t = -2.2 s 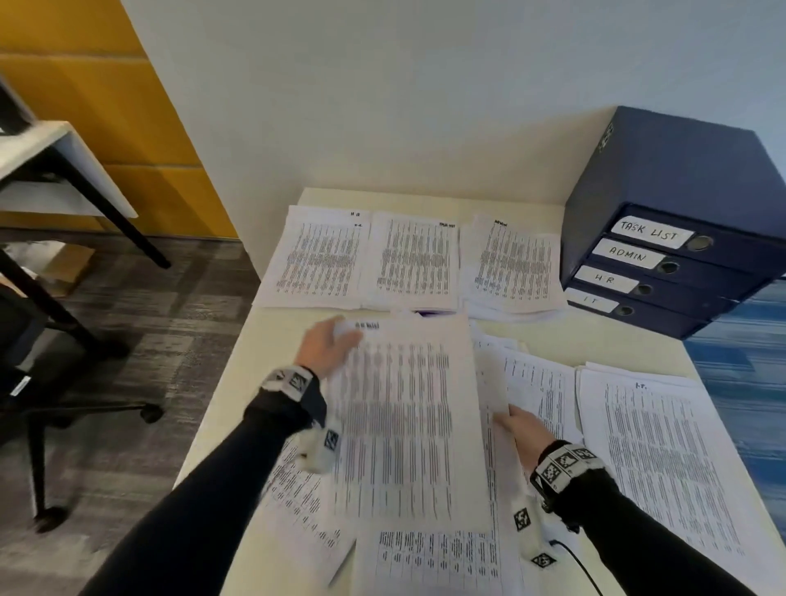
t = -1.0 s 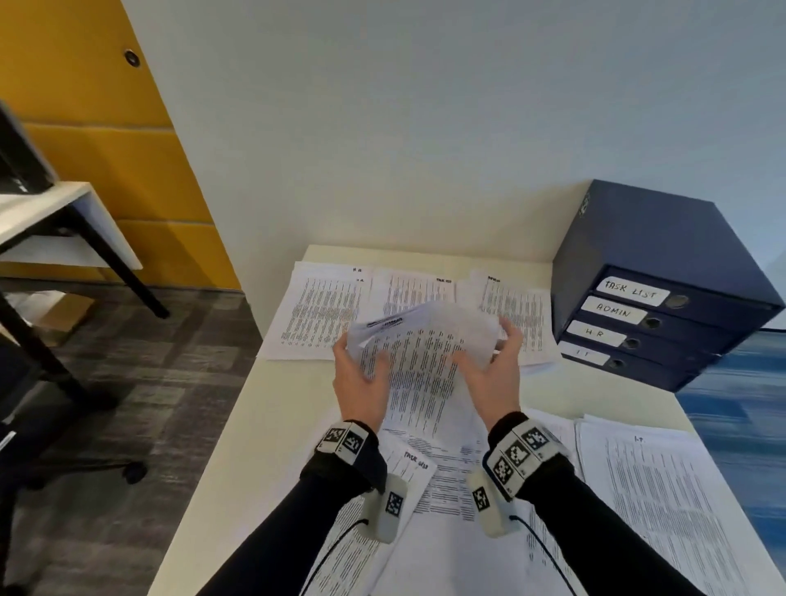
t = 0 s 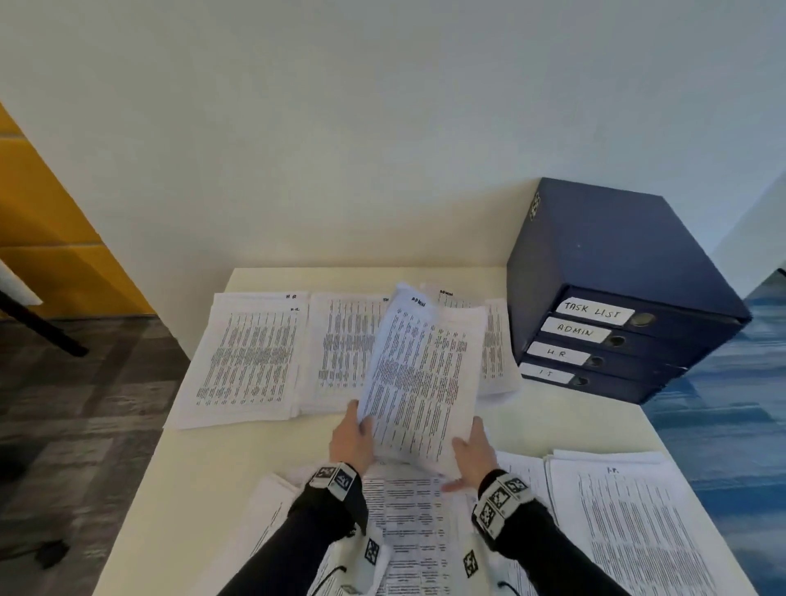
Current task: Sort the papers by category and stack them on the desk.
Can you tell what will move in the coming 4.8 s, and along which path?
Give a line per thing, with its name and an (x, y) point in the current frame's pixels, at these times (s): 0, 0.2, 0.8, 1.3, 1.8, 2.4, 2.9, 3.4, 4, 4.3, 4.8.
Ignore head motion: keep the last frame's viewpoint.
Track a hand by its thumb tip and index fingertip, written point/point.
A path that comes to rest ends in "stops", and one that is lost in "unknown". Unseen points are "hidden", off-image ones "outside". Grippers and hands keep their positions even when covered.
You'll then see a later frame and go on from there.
printed sheets marked ADMIN: (420, 379) (451, 349) (457, 348) stops
printed sheets marked TASK LIST: (325, 569) (325, 569) (325, 569) outside (375, 552) (375, 556) (373, 586) (375, 594) outside outside outside
left hand: (369, 418)/(358, 401) (408, 387)/(394, 364) (346, 434)/(348, 438) (276, 552)/(234, 522) (348, 534)/(339, 505) (359, 546)/(342, 514) (309, 485)/(318, 444) (316, 465)/(321, 439) (281, 490)/(269, 500) (255, 509)/(250, 518) (258, 514)/(247, 515)
right hand: (455, 441)/(461, 418) (499, 403)/(502, 385) (436, 471)/(428, 464) outside/(361, 583) (447, 497)/(454, 471) (426, 520)/(429, 501) (437, 553)/(439, 556) (442, 563)/(436, 555) (430, 546)/(435, 542) (423, 544)/(431, 540) (408, 593)/(429, 592)

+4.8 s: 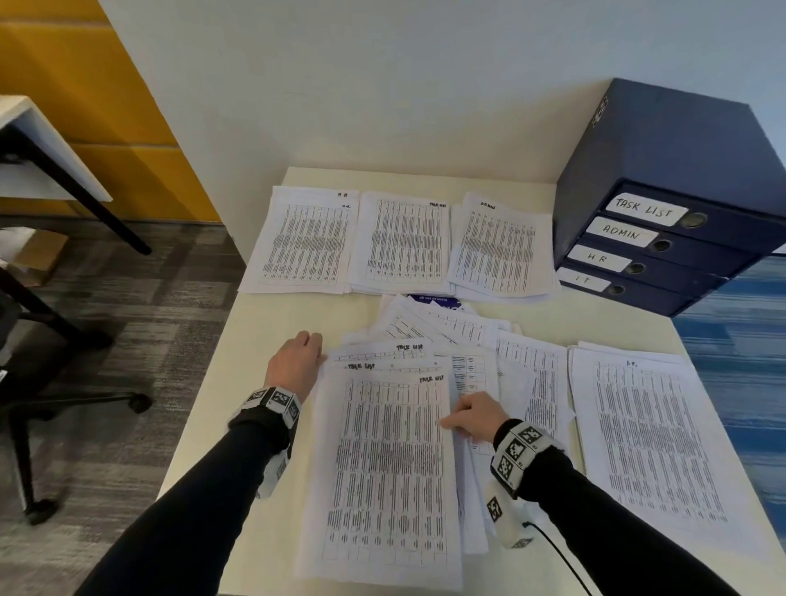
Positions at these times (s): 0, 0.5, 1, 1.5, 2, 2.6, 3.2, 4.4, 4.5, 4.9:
printed sheets marked TASK LIST: (388, 465) (387, 471) (399, 470) (406, 471) (427, 476) (394, 465) (383, 477) (429, 287) (426, 277) (421, 278)
left hand: (323, 353)/(314, 353) (317, 353)/(308, 357) (318, 355)/(310, 359) (326, 367)/(313, 385) (328, 361)/(309, 377) (341, 383)/(319, 371) (328, 371)/(326, 364) (375, 267)/(351, 248) (378, 273)/(355, 257) (377, 305)/(363, 288)
right hand: (440, 422)/(458, 420) (441, 418)/(447, 413) (436, 413)/(449, 395) (447, 395)/(448, 400) (466, 410)/(468, 407) (425, 397)/(429, 394) (430, 432)/(438, 405) (467, 287)/(476, 262) (458, 277)/(480, 263) (455, 310)/(475, 291)

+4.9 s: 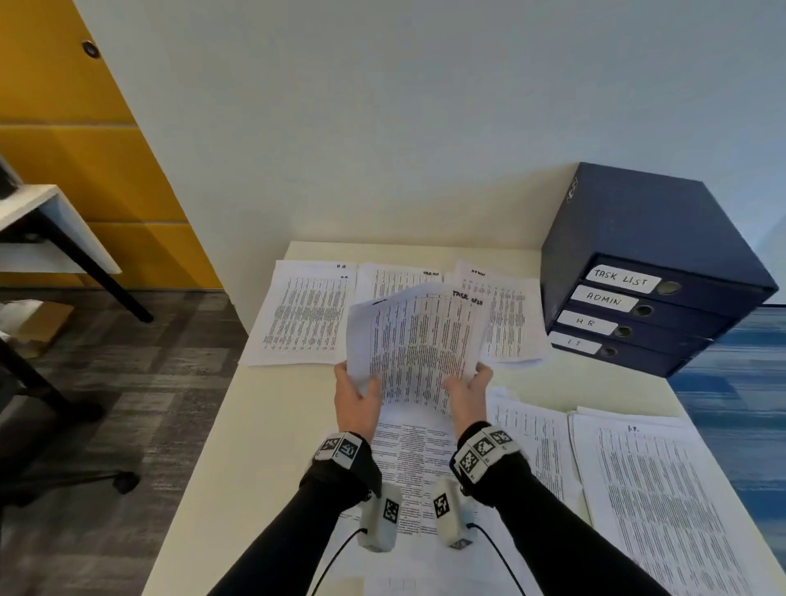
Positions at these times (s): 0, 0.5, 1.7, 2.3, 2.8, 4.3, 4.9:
printed sheets marked TASK LIST: (415, 351) (442, 364) (409, 308) stops
printed sheets marked I.T.: (415, 482) (415, 482) (415, 482) (402, 482) (408, 510) (450, 546) (447, 538)
left hand: (374, 378)/(359, 362) (404, 386)/(384, 371) (350, 384)/(352, 382) (350, 417)/(349, 416) (372, 394)/(366, 400) (374, 475)/(366, 472) (371, 465)/(354, 474)
right hand: (450, 382)/(469, 362) (494, 400)/(501, 382) (422, 410)/(422, 409) (416, 445)/(417, 411) (420, 431)/(432, 431) (458, 456)/(473, 448) (466, 437)/(469, 453)

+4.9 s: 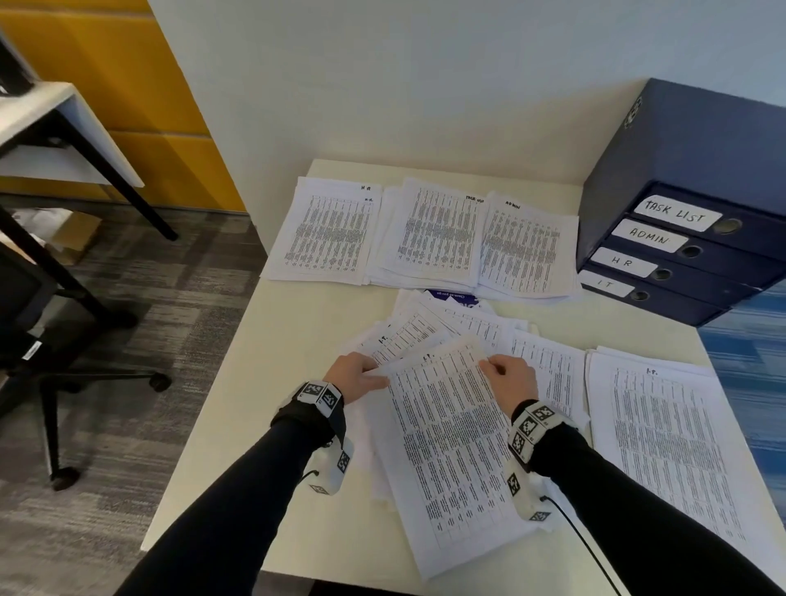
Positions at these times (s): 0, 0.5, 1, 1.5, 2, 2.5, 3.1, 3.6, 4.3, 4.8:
printed sheets marked I.T.: (453, 447) (449, 462) (463, 463) (465, 464) (451, 458) (461, 458) (457, 440) (470, 445) (478, 446) (473, 420)
left hand: (386, 378)/(370, 384) (388, 388)/(367, 386) (379, 381)/(382, 381) (378, 377)/(377, 372) (362, 364)/(357, 352) (368, 377)/(356, 363) (375, 369)/(377, 368) (364, 360)/(374, 357) (361, 338)/(370, 353) (364, 389)/(351, 370)
right hand: (482, 362)/(483, 376) (473, 385)/(479, 386) (482, 383)/(490, 380) (482, 386)/(484, 379) (472, 384)/(475, 366) (481, 387)/(478, 370) (462, 360)/(466, 348) (485, 363)/(486, 357) (500, 374)/(496, 363) (511, 348)/(517, 339)

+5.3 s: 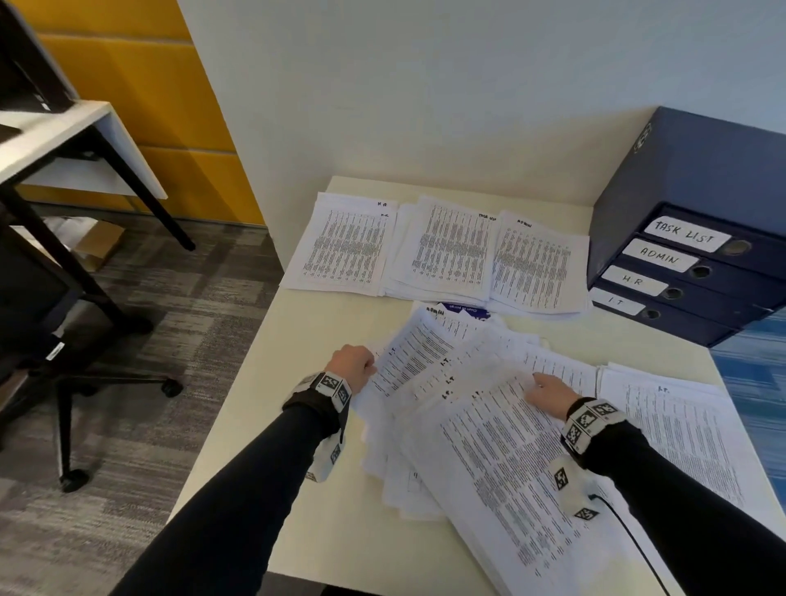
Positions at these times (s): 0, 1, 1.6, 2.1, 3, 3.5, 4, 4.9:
printed sheets marked I.T.: (510, 473) (472, 455) (471, 442) (474, 440) (485, 451) (487, 450) (491, 456) (497, 455)
left hand: (370, 362)/(362, 373) (382, 356)/(377, 348) (379, 362)/(392, 353) (370, 348)/(364, 340) (382, 351)/(377, 349) (384, 363)/(388, 363) (391, 355)/(388, 356) (393, 351)/(388, 346)
right hand: (530, 393)/(537, 375) (502, 392)/(499, 387) (485, 373)/(495, 356) (498, 377)/(498, 358) (507, 383)/(507, 379) (488, 375)/(496, 368) (504, 384)/(512, 361) (505, 384)/(511, 360)

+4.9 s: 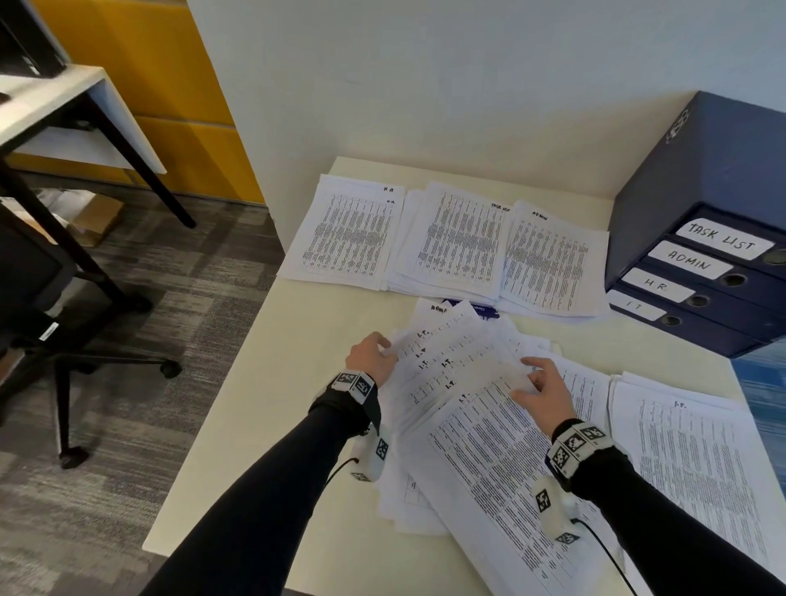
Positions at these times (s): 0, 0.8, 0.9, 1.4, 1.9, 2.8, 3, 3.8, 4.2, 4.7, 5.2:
printed sheets marked I.T.: (501, 471) (493, 453) (488, 452) (479, 351) (456, 320) (623, 384) (674, 454) (692, 479) stops
printed sheets marked ADMIN: (430, 315) (430, 315) (430, 315) (430, 315) (430, 315) (430, 315) (430, 315) (464, 398) (454, 393) (470, 420) (474, 422)
left hand: (394, 352)/(389, 345) (398, 341)/(394, 358) (417, 375)/(399, 372) (433, 292)/(417, 275) (417, 287)/(394, 258) (568, 360)/(554, 334) (597, 426)/(589, 404) (433, 378)/(421, 357) (429, 373)/(398, 340) (428, 349)/(418, 334) (438, 346)/(429, 334)
right hand: (512, 391)/(520, 366) (518, 381)/(537, 368) (517, 382)/(530, 371) (522, 323)/(536, 319) (536, 281)/(595, 247) (674, 422)/(671, 407) (743, 485)/(737, 476) (524, 404)/(515, 397) (506, 401)/(520, 387) (530, 425)/(537, 401) (518, 397)/(552, 381)

